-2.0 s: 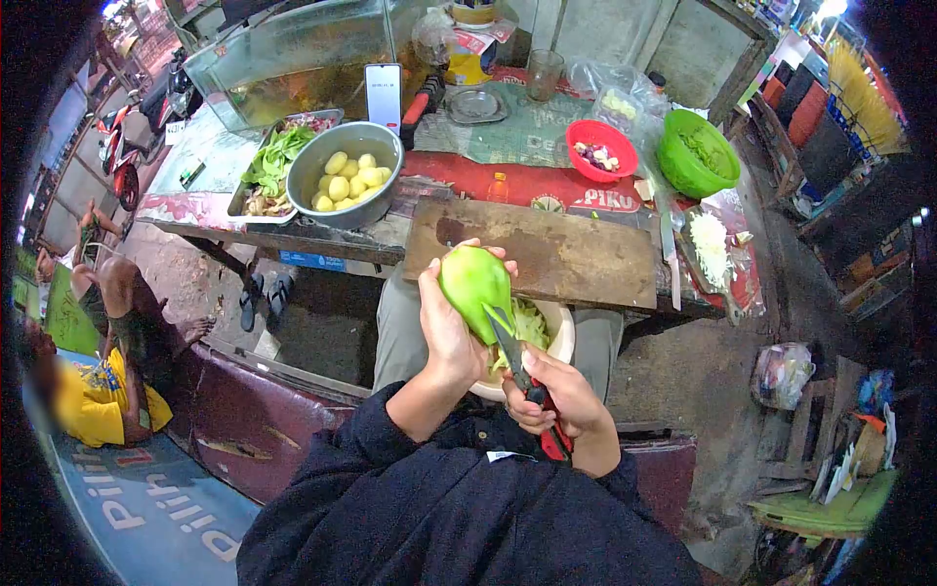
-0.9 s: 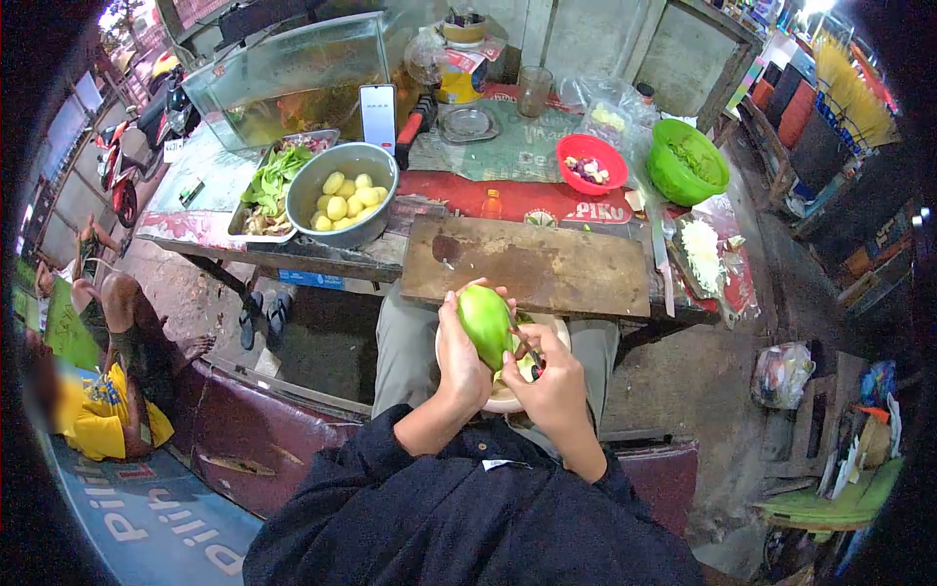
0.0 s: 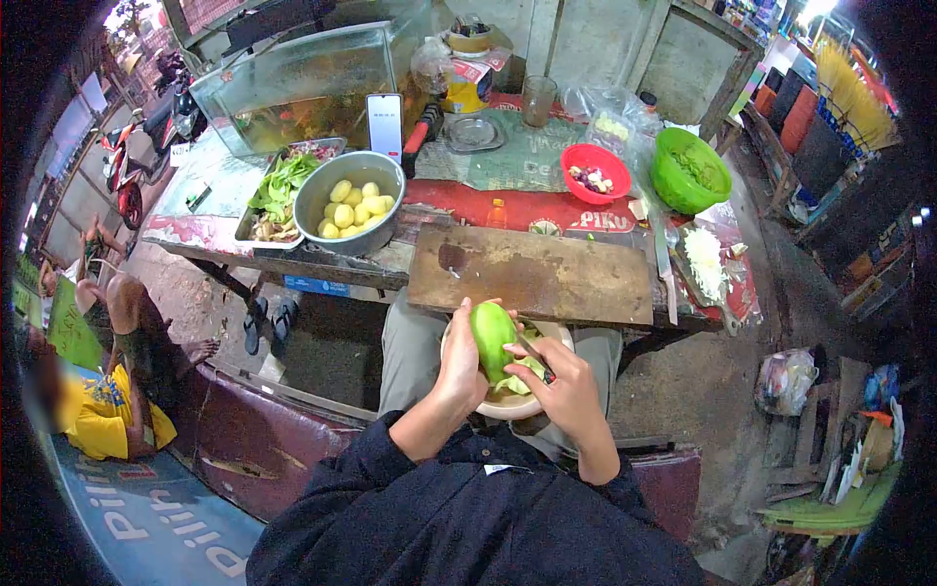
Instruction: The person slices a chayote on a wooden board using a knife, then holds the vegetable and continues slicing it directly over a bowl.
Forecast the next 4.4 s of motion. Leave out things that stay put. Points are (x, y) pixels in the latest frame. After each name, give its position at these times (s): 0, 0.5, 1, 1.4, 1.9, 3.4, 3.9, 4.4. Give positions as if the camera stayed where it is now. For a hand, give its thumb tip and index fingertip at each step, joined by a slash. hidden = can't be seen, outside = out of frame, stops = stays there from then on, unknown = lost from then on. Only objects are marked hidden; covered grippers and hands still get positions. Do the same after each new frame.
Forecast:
green peeled chayote: (493, 338) (494, 338) (492, 334) (487, 331) (491, 335) (466, 324) (488, 336) (473, 335)
knife with red and black handle: (540, 365) (544, 374) (543, 370) (543, 362) (550, 357) (520, 370) hidden hidden
left hand: (459, 298)/(496, 299) (464, 296)/(501, 299) (458, 298)/(497, 293) (451, 297)/(491, 289) (452, 303)/(490, 288) (409, 311)/(441, 282) (442, 303)/(484, 289) (450, 310)/(475, 312)
right hand: (507, 378)/(516, 347) (513, 373)/(515, 339) (511, 378)/(518, 328) (507, 375)/(515, 333) (512, 364)/(521, 329) (520, 380)/(525, 343) (540, 357)/(532, 322) (582, 217)/(605, 203)

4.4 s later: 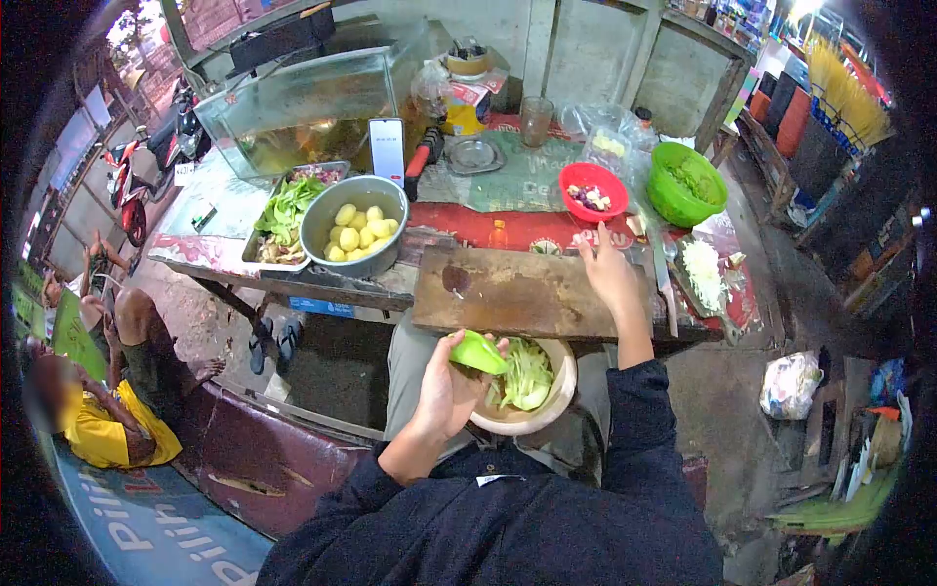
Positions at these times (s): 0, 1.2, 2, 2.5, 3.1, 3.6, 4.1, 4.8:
green peeled chayote: (477, 353) (504, 303) stops
knife with red and black handle: hidden (551, 336) (524, 323) (523, 334) (530, 336) (538, 327) (529, 328) (532, 347)
left hand: (455, 330)/(479, 331) (496, 335)/(490, 285) (503, 329)/(490, 290) (503, 329)/(491, 287) (503, 324)/(492, 285) (504, 295)/(495, 283) (505, 297)/(497, 295) (504, 296)/(496, 297)
right hand: (581, 236)/(603, 220) (556, 363)/(563, 338) (528, 368)/(533, 326) (528, 363)/(527, 329) (536, 359)/(543, 324) (547, 365)/(546, 332) (538, 368)/(538, 332) (540, 381)/(541, 348)

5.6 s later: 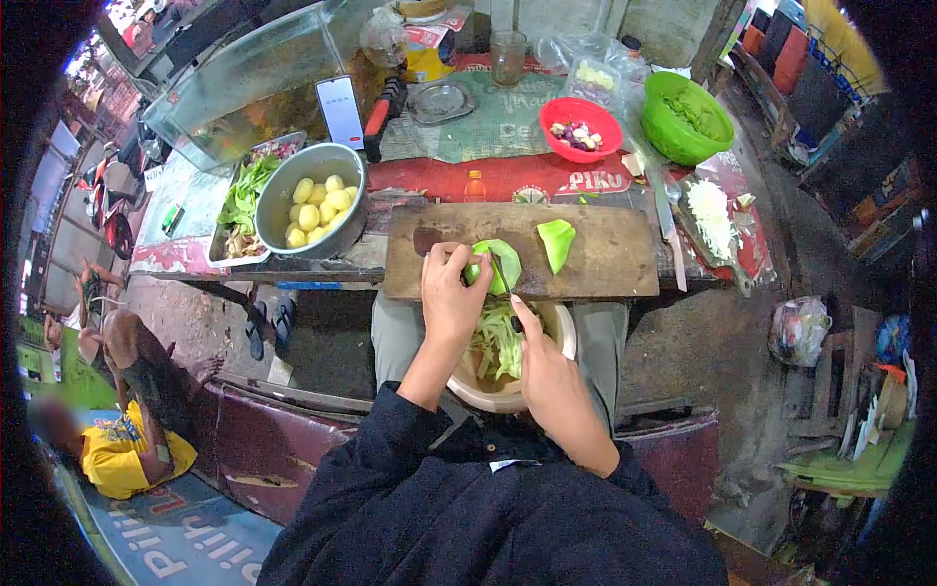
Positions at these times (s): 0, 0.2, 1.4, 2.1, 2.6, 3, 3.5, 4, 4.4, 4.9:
knife with red and black handle: (511, 305) (505, 296) (511, 307) (503, 294) (535, 329) (507, 303) (500, 293) (534, 334) (508, 304) (501, 301)
right hand: (528, 351)/(522, 297) (520, 341)/(517, 287) (531, 357)/(527, 299) (514, 324)/(509, 282) (551, 374)/(545, 325) (530, 356)/(520, 301) (512, 327)/(507, 285) (553, 390)/(545, 337) (530, 352)/(519, 297) (514, 336)/(510, 295)

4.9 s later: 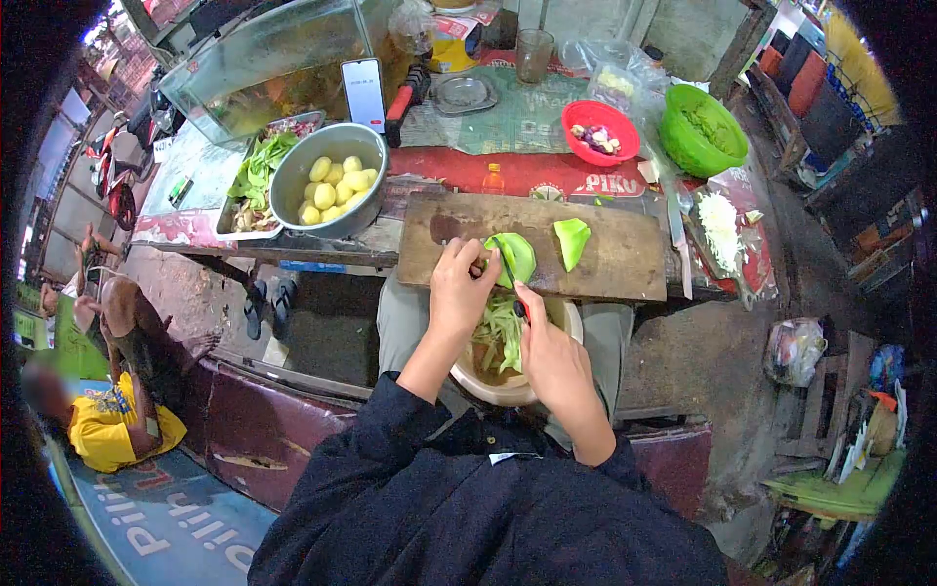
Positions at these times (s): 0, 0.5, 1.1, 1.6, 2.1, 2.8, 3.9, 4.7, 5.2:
knife with red and black handle: (515, 293) (516, 299) (516, 294) (539, 305) (521, 298) (513, 291) (519, 299) (508, 300) (511, 296)
left hand: (494, 254)/(481, 261) (496, 260)/(483, 266) (496, 279)/(491, 245) (495, 281)/(491, 245) (495, 280)/(492, 247) (494, 281)/(489, 246) (489, 273)/(487, 247) stops
right hand: (526, 329)/(525, 287) (528, 332)/(524, 291) (528, 329)/(524, 287) (555, 351)/(553, 304) (540, 346)/(534, 293) (521, 325)/(519, 283) (532, 343)/(531, 292) (515, 339)/(515, 295) (521, 330)/(516, 290)

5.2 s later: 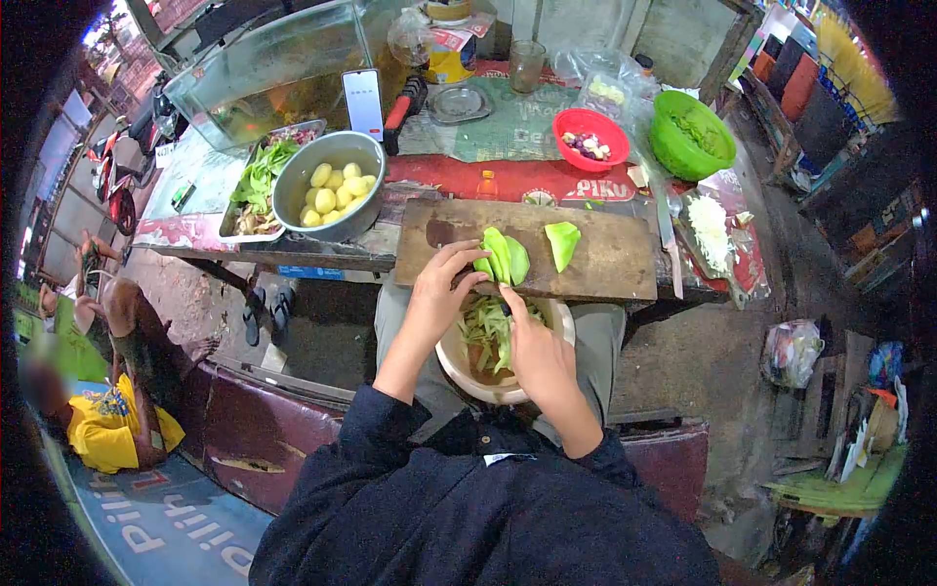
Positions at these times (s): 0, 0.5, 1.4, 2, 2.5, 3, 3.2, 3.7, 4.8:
left hand: (481, 276)/(484, 250) (482, 275)/(476, 238) (475, 275)/(470, 256) (474, 275)/(472, 255) (476, 279)/(479, 248) (475, 277)/(474, 254) (475, 275)/(474, 254) (471, 266)/(468, 258) (473, 263)/(468, 262)
right hand: (514, 328)/(509, 290) (524, 342)/(520, 294) (514, 337)/(512, 292) (505, 329)/(505, 288) (522, 335)/(508, 291) (519, 342)/(521, 298) (520, 341)/(523, 298) (511, 349)/(510, 307) (504, 335)/(508, 292)

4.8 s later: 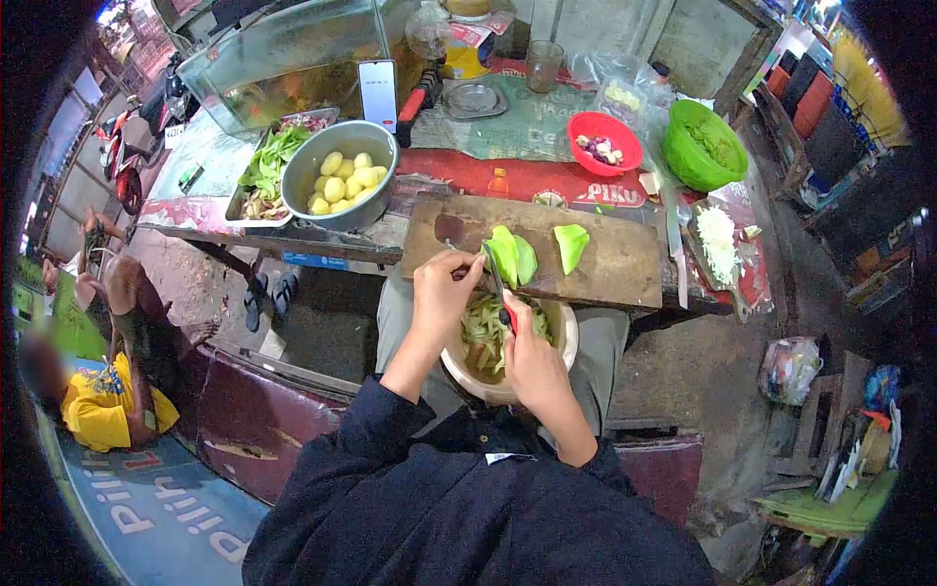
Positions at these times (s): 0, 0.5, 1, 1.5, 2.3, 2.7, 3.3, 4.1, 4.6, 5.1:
green peeled chayote: (490, 261) (491, 259) (470, 264) (468, 267) (478, 267) (478, 270) (475, 269) (473, 272) (472, 268) (509, 251)
knife with red and black handle: (501, 300) (499, 301) (488, 323) (513, 318) (506, 305) (489, 298) (486, 299) (485, 306) (498, 339) (550, 377)
left hand: (481, 261)/(476, 259) (481, 262)/(477, 258) (466, 275)/(464, 263) (457, 264)/(454, 253) (471, 261)/(469, 253) (473, 263)/(468, 256) (470, 261)/(466, 256) (468, 264)/(463, 260) (466, 261)/(462, 255) (528, 328)/(511, 282)
right hand: (508, 334)/(515, 292) (507, 332)/(509, 293) (487, 339)/(489, 304) (525, 353)/(523, 313) (515, 346)/(519, 300) (496, 345)/(497, 296) (493, 340)/(497, 292) (490, 352)/(494, 302) (504, 372)/(504, 326) (562, 390)/(547, 361)

